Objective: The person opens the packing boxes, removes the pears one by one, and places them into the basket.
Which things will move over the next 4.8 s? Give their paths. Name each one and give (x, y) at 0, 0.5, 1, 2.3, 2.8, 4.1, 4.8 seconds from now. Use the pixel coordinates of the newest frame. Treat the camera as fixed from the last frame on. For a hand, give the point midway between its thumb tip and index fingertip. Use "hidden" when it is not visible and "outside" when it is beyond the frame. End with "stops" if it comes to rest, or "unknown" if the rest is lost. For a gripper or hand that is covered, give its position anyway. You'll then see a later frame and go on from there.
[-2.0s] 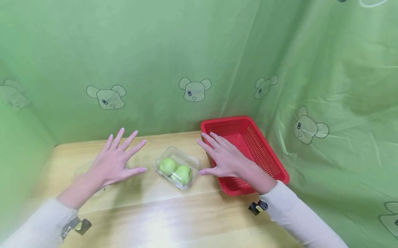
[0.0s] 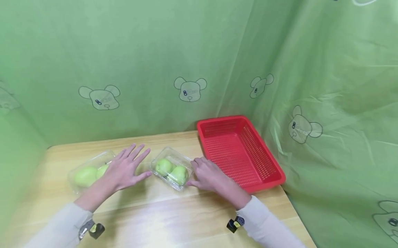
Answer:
left hand: (161, 160) (161, 159) (160, 157) (162, 160) (161, 162) (161, 171) (161, 176)
right hand: (199, 171) (202, 176) (204, 177) (205, 180) (205, 179) (203, 176) (203, 172)

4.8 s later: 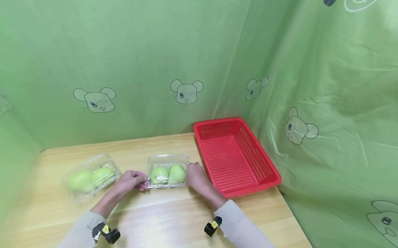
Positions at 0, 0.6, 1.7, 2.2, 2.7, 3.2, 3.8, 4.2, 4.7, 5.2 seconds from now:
clear plastic clamshell box: (168, 172) (167, 172) (161, 170) stops
green pear: (177, 175) (176, 173) (170, 167) (169, 165) (169, 162) (167, 161) (166, 161) (166, 161) (169, 161) (169, 160)
left hand: (158, 178) (159, 180) (156, 184) (158, 184) (161, 183) (161, 183) (162, 184) (165, 184) stops
right hand: (200, 174) (198, 165) (194, 167) (193, 166) (187, 168) (182, 170) (179, 174) stops

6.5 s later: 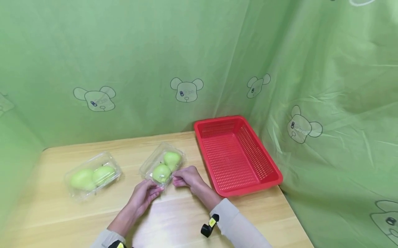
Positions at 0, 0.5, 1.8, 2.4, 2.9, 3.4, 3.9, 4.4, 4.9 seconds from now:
green pear: (172, 160) (172, 161) (173, 164) (173, 164) (172, 165) (170, 167) (168, 169) stops
right hand: (184, 173) (184, 170) (190, 166) (190, 167) (189, 169) (186, 174) (183, 177) (180, 179) (179, 181)

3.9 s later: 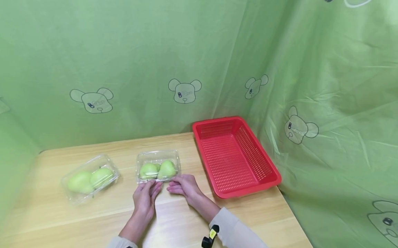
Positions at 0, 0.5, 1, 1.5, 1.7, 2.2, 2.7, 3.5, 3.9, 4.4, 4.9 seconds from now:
right hand: (182, 179) (178, 181) (178, 183) (181, 182) (183, 181) (188, 175) (189, 173) (186, 177) stops

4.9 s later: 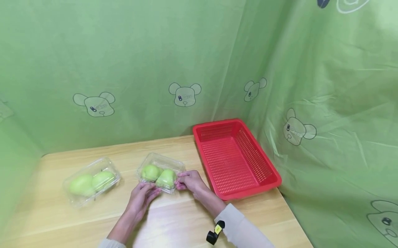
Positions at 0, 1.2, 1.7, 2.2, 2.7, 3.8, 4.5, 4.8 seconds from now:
left hand: (164, 183) (148, 179) (148, 180) (148, 184) (149, 184) (150, 187) stops
right hand: (187, 177) (187, 178) (190, 173) (192, 168) (191, 162) (192, 149) (193, 148) (193, 155)

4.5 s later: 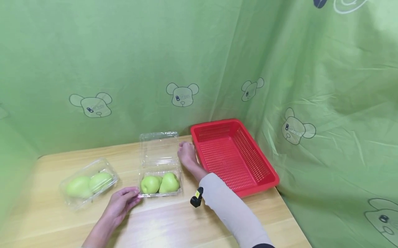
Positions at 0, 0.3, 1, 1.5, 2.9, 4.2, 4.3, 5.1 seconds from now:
right hand: (191, 148) (191, 155) (191, 156) (190, 155) (180, 163) (176, 180) stops

